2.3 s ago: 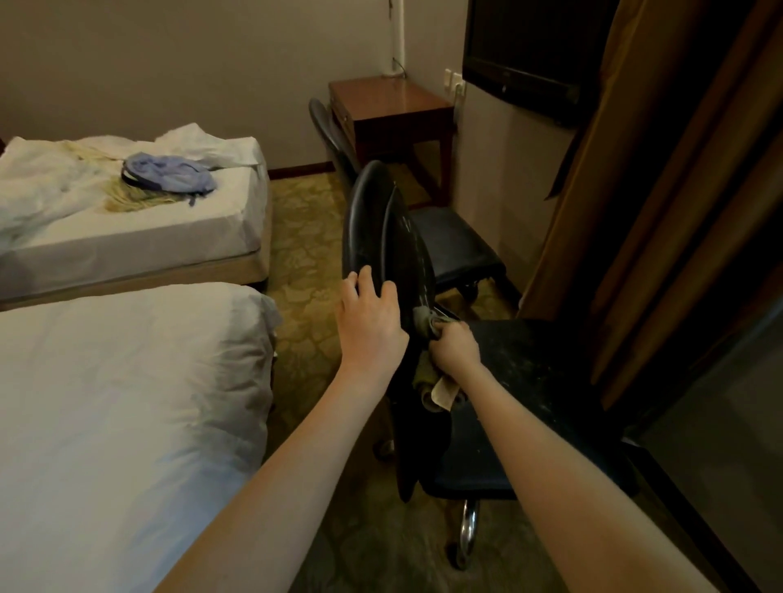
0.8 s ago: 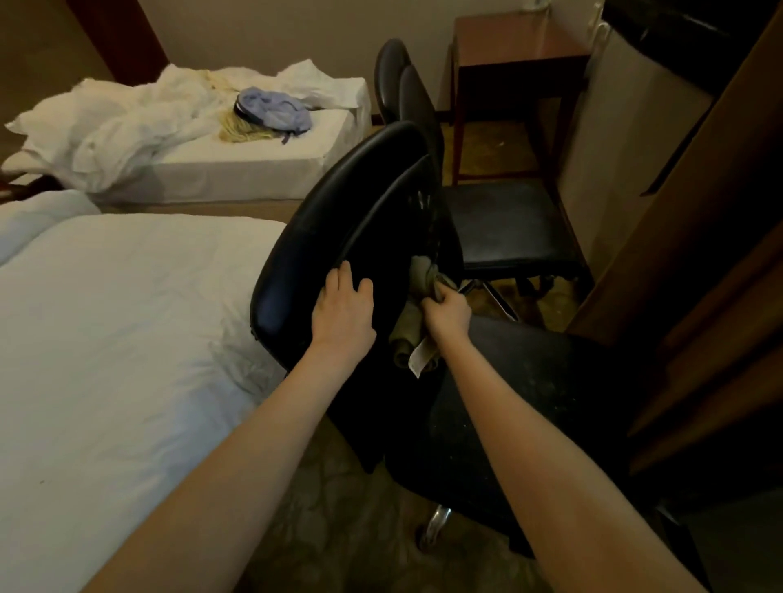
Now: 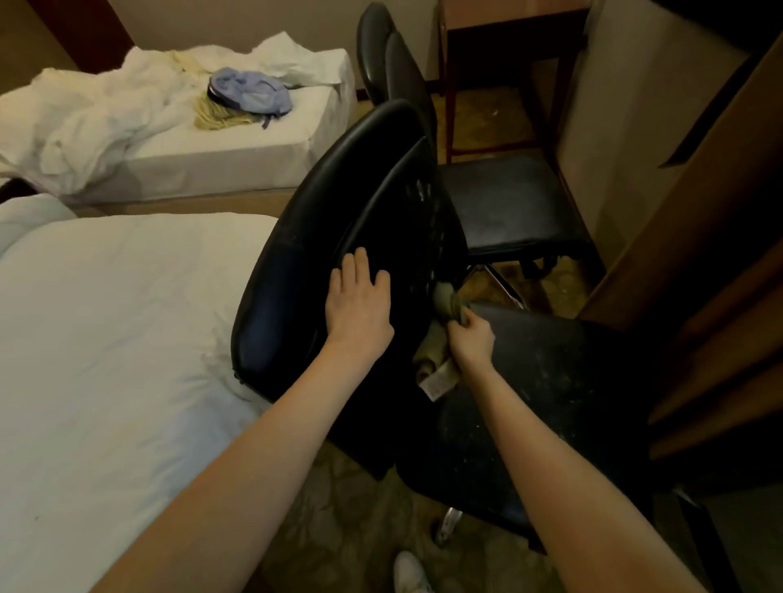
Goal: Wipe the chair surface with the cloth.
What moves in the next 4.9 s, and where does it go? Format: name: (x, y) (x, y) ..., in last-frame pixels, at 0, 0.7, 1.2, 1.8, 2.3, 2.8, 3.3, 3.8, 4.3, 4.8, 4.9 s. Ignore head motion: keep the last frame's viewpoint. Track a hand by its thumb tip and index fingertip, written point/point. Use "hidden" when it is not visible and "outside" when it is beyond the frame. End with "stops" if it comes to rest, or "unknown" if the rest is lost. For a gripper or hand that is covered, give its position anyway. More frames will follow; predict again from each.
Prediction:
olive green cloth with white tag: (438, 336) (443, 303) (440, 317) (411, 187) (436, 216) (453, 242) (441, 196) (472, 295) (451, 271) (408, 206) (414, 232)
black leather swivel chair: (428, 367) (417, 336) (430, 324) (436, 315) (437, 310) (438, 316) (437, 308) (443, 306) (438, 306) (443, 319) (435, 321)
left hand: (381, 303)/(379, 266) (394, 253)/(390, 215) (400, 239)/(394, 212) (392, 210)/(387, 183) (391, 211)/(394, 195) (411, 201)/(411, 178) (420, 195)/(413, 178) (415, 208)/(408, 198) (404, 198)/(412, 179) (385, 226)/(393, 190) (381, 233)/(391, 195)
right hand: (451, 328)/(444, 311) (451, 293)/(456, 274) (446, 310)/(443, 299) (412, 215)/(412, 188) (442, 212)/(444, 194) (456, 245)/(453, 229) (441, 208)/(445, 187) (480, 289)/(473, 279) (454, 280)/(457, 263) (407, 225)/(414, 196) (417, 246)/(425, 222)

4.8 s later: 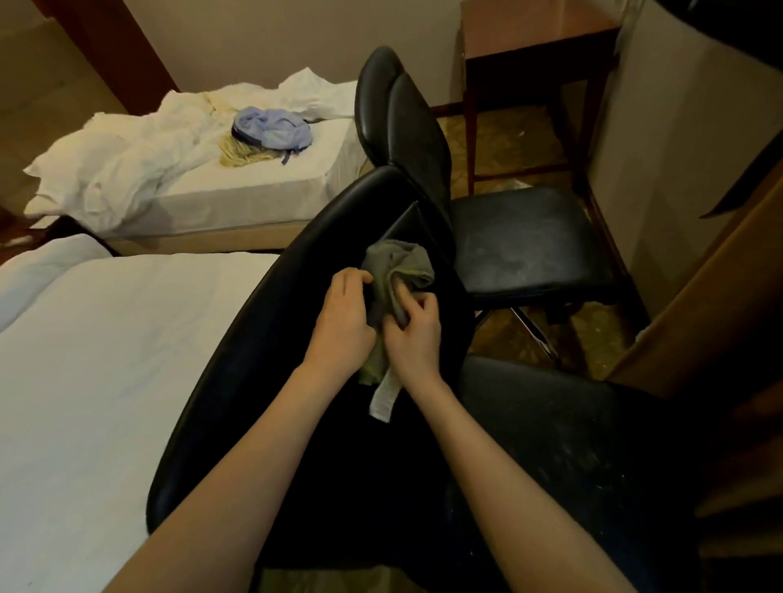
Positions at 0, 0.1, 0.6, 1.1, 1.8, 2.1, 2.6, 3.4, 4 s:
olive green cloth with white tag: (389, 291) (399, 314) (425, 364) (434, 472) (315, 350) (260, 384) (297, 368) (373, 514) (298, 515)
black leather swivel chair: (422, 434) (412, 438) (394, 470) (387, 473) (353, 539) (346, 548) (379, 550) outside outside
left hand: (358, 321)/(369, 278) (352, 330)/(366, 285) (361, 359)/(380, 314) (372, 404)/(391, 359) (207, 361)/(209, 318) (197, 391)/(207, 353) (175, 425)/(189, 384) (156, 545)/(146, 491) (170, 540)/(150, 534)
right hand: (387, 313)/(396, 278) (401, 332)/(413, 302) (433, 364)/(444, 335) (445, 471)/(444, 456) (313, 340)/(324, 297) (237, 377)/(236, 335) (297, 361)/(290, 315) (374, 493)/(351, 440) outside/(286, 565)

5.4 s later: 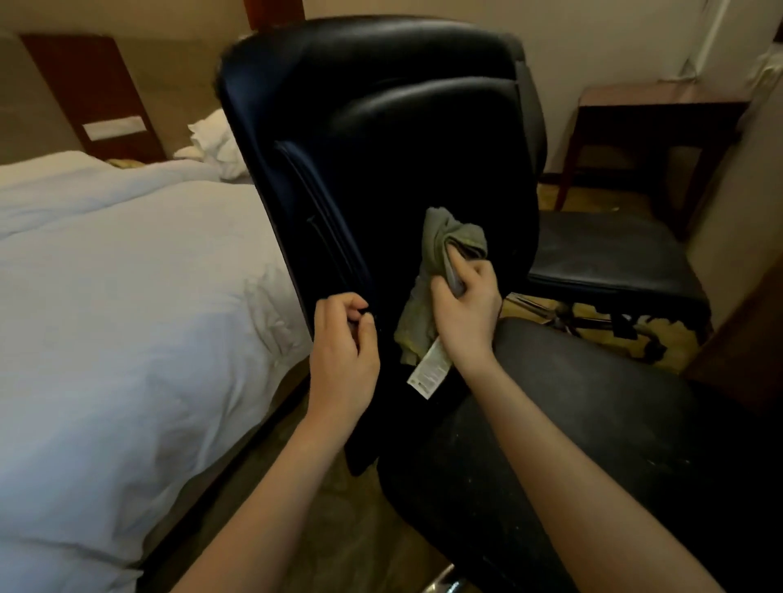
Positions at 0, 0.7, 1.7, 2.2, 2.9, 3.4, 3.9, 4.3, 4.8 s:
olive green cloth with white tag: (436, 279) (465, 367) (415, 292) (425, 386) (481, 284) (528, 258) (539, 290) (474, 334) (486, 374)
black leather swivel chair: (471, 342) (486, 404) (486, 398) (494, 406) (469, 363) (460, 347) (463, 351) (473, 352) (479, 356)
left hand: (365, 312)/(364, 305) (389, 308)/(370, 304) (362, 342)/(354, 311) (359, 346)/(353, 308) (483, 278)/(492, 250) (473, 272)/(474, 243) (469, 279)/(470, 246) (466, 283)/(470, 247) (472, 291)/(475, 260)
right hand: (441, 274)/(455, 242) (465, 365)/(467, 335) (417, 318)/(406, 281) (438, 421)/(423, 404) (468, 301)/(469, 281) (529, 266)/(540, 242) (556, 287)/(565, 273) (486, 330)/(486, 320) (490, 355)/(481, 355)

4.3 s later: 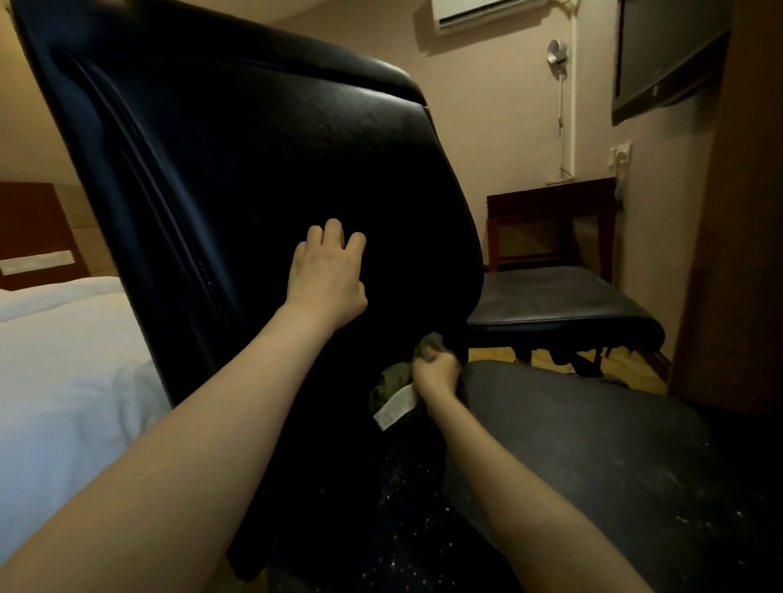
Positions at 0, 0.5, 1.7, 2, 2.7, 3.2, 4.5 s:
olive green cloth with white tag: (407, 374) (432, 426) (328, 511) (302, 563) (312, 577) (314, 553) (328, 561)
black leather swivel chair: (391, 373) (402, 378) (416, 401) (423, 405) (428, 411) (435, 413) (432, 423)
left hand: (361, 273)/(359, 231) (371, 282)/(369, 246) (230, 552)/(235, 518) (241, 537)/(242, 506) (185, 577)/(201, 534) (241, 564)/(250, 499) (255, 566)/(280, 505)
right hand: (420, 364)/(420, 355) (432, 397)/(420, 399) (316, 458)/(323, 470) (279, 521)/(278, 523) (284, 520)/(293, 523) (291, 553)/(268, 513) (366, 536)/(320, 545)

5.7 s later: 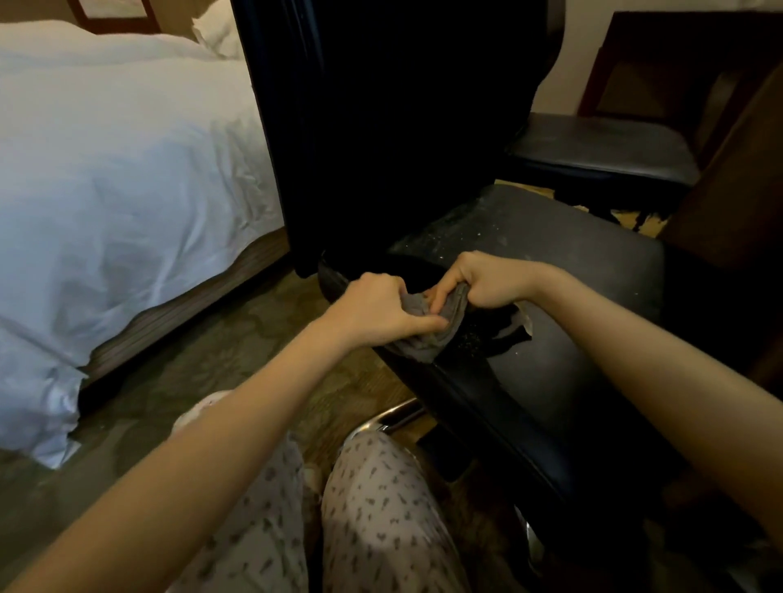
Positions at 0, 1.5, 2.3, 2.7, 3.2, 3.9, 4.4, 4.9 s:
olive green cloth with white tag: (434, 324) (549, 352) (620, 335) (640, 323) (725, 372) (744, 397) (713, 390) (705, 348)
black leather swivel chair: (447, 226) (444, 247) (454, 245) (456, 251) (460, 252) stops
left hand: (443, 314)/(400, 312) (525, 285)/(500, 319) (488, 316)/(482, 332) (547, 322)/(535, 337) (546, 325)/(539, 347) (521, 311)/(512, 328) (563, 320)/(548, 338) (554, 309)/(551, 332)
right hand: (469, 301)/(426, 318) (606, 335)/(560, 340) (635, 336)/(645, 294) (667, 309)/(672, 272) (767, 349)/(774, 331) (782, 381)/outside (735, 386)/(751, 359) (733, 329)/(730, 309)

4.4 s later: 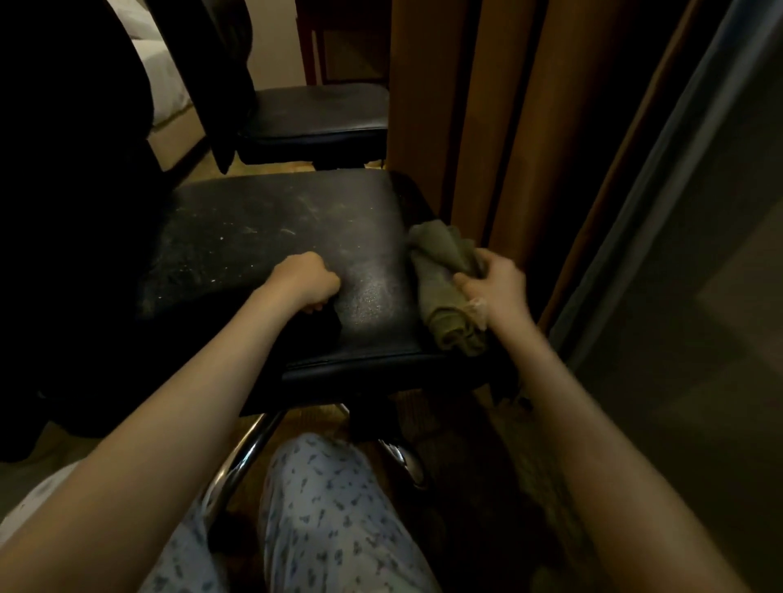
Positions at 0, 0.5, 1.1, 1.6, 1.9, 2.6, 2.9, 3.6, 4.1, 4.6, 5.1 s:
olive green cloth with white tag: (448, 284) (427, 256) (372, 283) (394, 262) (461, 293) (408, 274) (259, 255) (196, 246) (161, 265) (149, 289) (140, 335)
black leather swivel chair: (202, 251) (196, 253) (184, 252) (191, 251) (187, 253) (181, 255) (167, 258) (155, 246) (145, 246) stops
left hand: (330, 279)/(327, 300) (317, 273)/(323, 295) (281, 282)/(276, 293) (352, 281)/(324, 292) (355, 289)/(324, 296) (318, 282)/(319, 294) (198, 294)/(194, 291) (142, 346)/(116, 336) (139, 342)/(104, 344) (103, 354)/(99, 357) (53, 378)/(48, 373)
right hand: (456, 274)/(459, 250) (434, 234)/(429, 219) (381, 267)/(389, 247) (405, 247)/(404, 224) (469, 282)/(477, 256) (425, 260)/(413, 227) (282, 245)/(249, 210) (213, 237)/(195, 218) (167, 256)/(147, 236) (154, 278)/(124, 256) (136, 324)/(97, 300)

